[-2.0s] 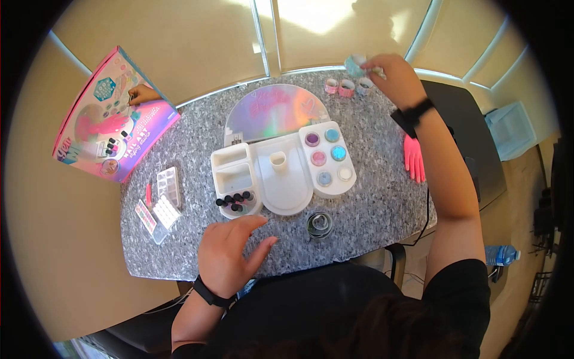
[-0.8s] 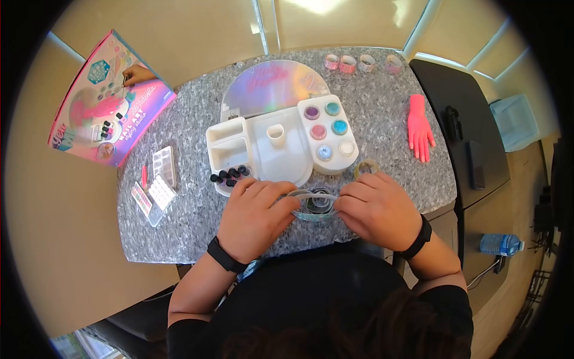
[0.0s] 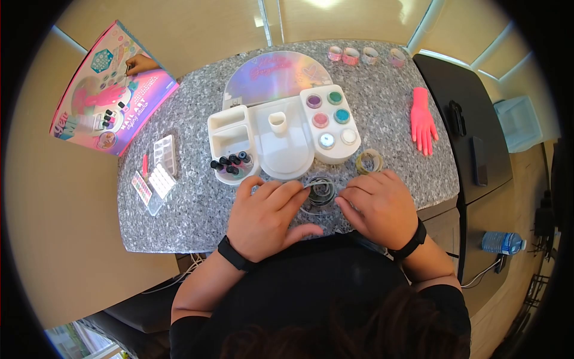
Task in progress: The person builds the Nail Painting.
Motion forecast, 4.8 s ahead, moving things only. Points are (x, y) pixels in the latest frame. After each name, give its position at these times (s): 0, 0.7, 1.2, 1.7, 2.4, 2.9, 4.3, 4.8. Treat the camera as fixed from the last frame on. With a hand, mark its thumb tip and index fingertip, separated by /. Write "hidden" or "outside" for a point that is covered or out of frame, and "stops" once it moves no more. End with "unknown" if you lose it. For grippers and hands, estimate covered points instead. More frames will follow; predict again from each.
yellow patterned foil strip: (369, 162) (369, 162) (357, 169) (329, 206) (323, 204) (329, 199) (330, 194) (329, 189)
left hand: (307, 214)/(307, 192) (305, 195)/(304, 177) (321, 211)/(330, 188) (306, 204)/(316, 191) (295, 201)/(306, 192) (306, 204)/(309, 187) (315, 204)/(311, 187) (315, 207)/(323, 187)
right hand: (342, 202)/(347, 196) (336, 189)/(342, 179) (368, 185)/(369, 172) (347, 219)/(347, 210) (353, 215)/(349, 212) (361, 208)/(353, 199) (357, 210)/(345, 202) (346, 195)/(339, 183)

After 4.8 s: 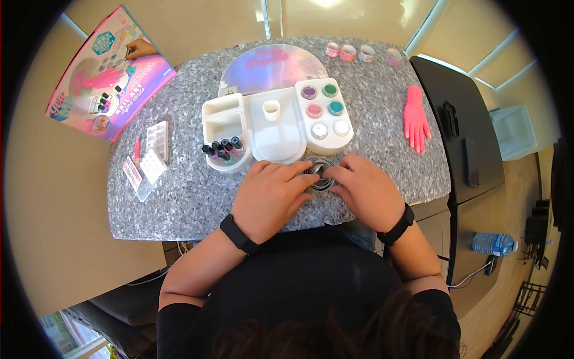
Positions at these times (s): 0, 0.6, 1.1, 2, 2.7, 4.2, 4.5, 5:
yellow patterned foil strip: (320, 178) (292, 159) (255, 146) (212, 129) stops
dark coil of foil strips: (319, 174) (281, 155) (227, 147) hidden hidden hidden hidden hidden
light pink foil strip: (333, 49) (333, 49) (333, 49) (333, 49) (335, 54) (302, 188) (306, 187) (309, 180)
left hand: (306, 196)/(314, 176) (283, 188)/(277, 176) (244, 175)/(231, 160) (185, 166)/(176, 148) (174, 176)/(166, 159) (288, 193)/(301, 177) (294, 197)/(294, 185) (293, 190)/(296, 180)
right hand: (337, 186)/(331, 173) (297, 178)/(288, 126) (244, 167)/(232, 112) (217, 137)/(211, 109) (344, 56)/(338, 50) (321, 202)/(307, 192) (325, 195)/(317, 184) (330, 193)/(324, 182)

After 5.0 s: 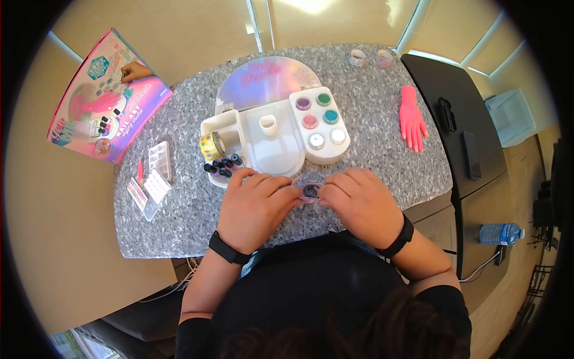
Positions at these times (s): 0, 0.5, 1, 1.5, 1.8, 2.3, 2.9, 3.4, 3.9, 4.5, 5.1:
whitish translucent foil strip: (357, 58) (357, 58) (357, 58) (357, 58) (357, 58) (351, 62) (341, 161) (321, 202) (303, 197) (306, 192) (314, 190)
lilac patterned foil strip: (384, 59) (384, 59) (384, 59) (384, 59) (384, 59) (377, 84) (358, 144) (352, 164) stops
left hand: (295, 201)/(296, 191) (295, 199)/(302, 185) (294, 200)/(299, 181) (295, 198)/(301, 184) (283, 208)/(289, 190) (259, 213)/(262, 198) (282, 217)/(288, 202) (298, 220)/(303, 202) (279, 204)/(276, 196) (285, 201)/(292, 188) (296, 208)/(303, 189)
right hand: (331, 202)/(324, 192) (329, 203)/(323, 194) (321, 205)/(318, 185) (327, 193)/(320, 171) (377, 77)/(376, 56) (365, 64)/(359, 55) (371, 161)/(366, 157) (349, 205)/(343, 202) (339, 202)/(332, 197) (338, 199)/(330, 191) (347, 194)/(334, 184)

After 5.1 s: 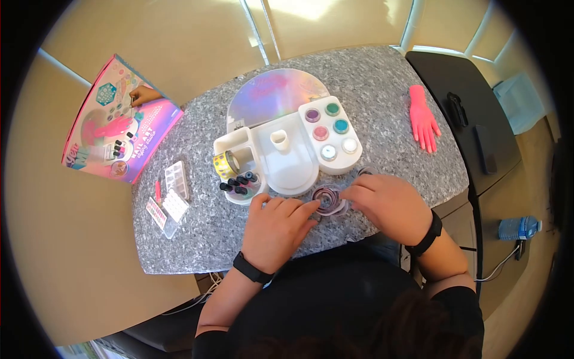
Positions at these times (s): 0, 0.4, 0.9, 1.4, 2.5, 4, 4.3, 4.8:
light pink foil strip: (326, 199) (321, 204) (322, 206) (318, 203) (318, 203) (317, 203) (296, 195) hidden
lilac patterned foil strip: (365, 173) (364, 176) (350, 191) (331, 217) (314, 210) (318, 206) (301, 195) (239, 148)
left hand: (312, 221)/(318, 201) (318, 226)/(317, 217) (327, 236)/(318, 218) (319, 225)/(321, 214) (292, 206)/(297, 199) (309, 222)/(314, 212) (290, 213)/(294, 204) (227, 188)/(199, 165)
right hand: (362, 204)/(348, 194) (372, 193)/(364, 180) (360, 205)/(361, 201) (353, 230)/(349, 226) (336, 226)/(339, 216) (336, 216)/(329, 203) (311, 206)/(306, 180) (241, 152)/(233, 117)

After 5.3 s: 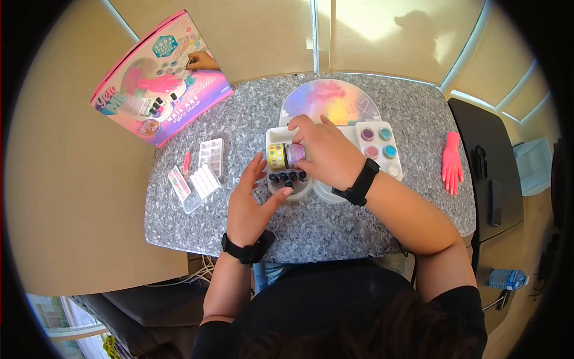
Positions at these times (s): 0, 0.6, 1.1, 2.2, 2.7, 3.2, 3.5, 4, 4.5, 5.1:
lilac patterned foil strip: (295, 155) (328, 188) stops
white nail studio tray: (333, 160) (340, 162) (352, 173) (357, 174) stops
clear compartment case of nails: (211, 156) (211, 156) (211, 156) (254, 160) (269, 157) (304, 154) (304, 155) (301, 152) stops
white adhesive tab sheet: (205, 181) (205, 181) (205, 181) (205, 181) (205, 181) (205, 181) (205, 181) (205, 181) (230, 211) (305, 167)
left hand: (290, 191)/(257, 153) (300, 213)/(270, 165) (290, 231)/(287, 192) (259, 163)/(246, 130) (265, 147)/(259, 132) (295, 149)/(284, 133) (295, 152)/(287, 134) (224, 185)/(210, 153) (229, 206)/(220, 192) (294, 166)/(277, 167)
right hand: (300, 158)/(293, 126) (345, 166)/(337, 141) (365, 166)/(354, 154) (376, 213)/(371, 197) stops

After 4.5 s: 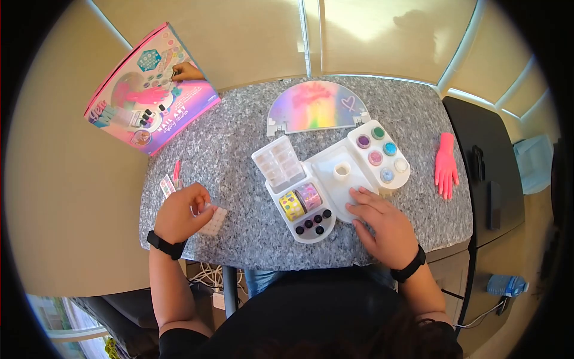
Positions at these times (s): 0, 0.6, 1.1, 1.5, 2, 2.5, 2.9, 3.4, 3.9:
white adhesive tab sheet: (212, 220) (282, 176) (285, 174) (285, 174) (285, 174) (285, 174) (285, 174) hidden hidden
small clear plastic packet: (180, 211) (180, 211) (180, 211) (180, 211) (192, 209) (244, 205) (231, 181) (278, 176) (283, 175)
colourful nail sticker sheet: (167, 186) (167, 186) (167, 186) (167, 186) (178, 192) stops
left hand: (214, 214)/(205, 200) (272, 175)/(255, 176) (261, 184)/(259, 176) (170, 185)/(155, 171) (197, 214)/(169, 177) (243, 220)/(240, 176) (231, 202)/(232, 170) (275, 179)/(273, 172) (282, 182)/(283, 165)

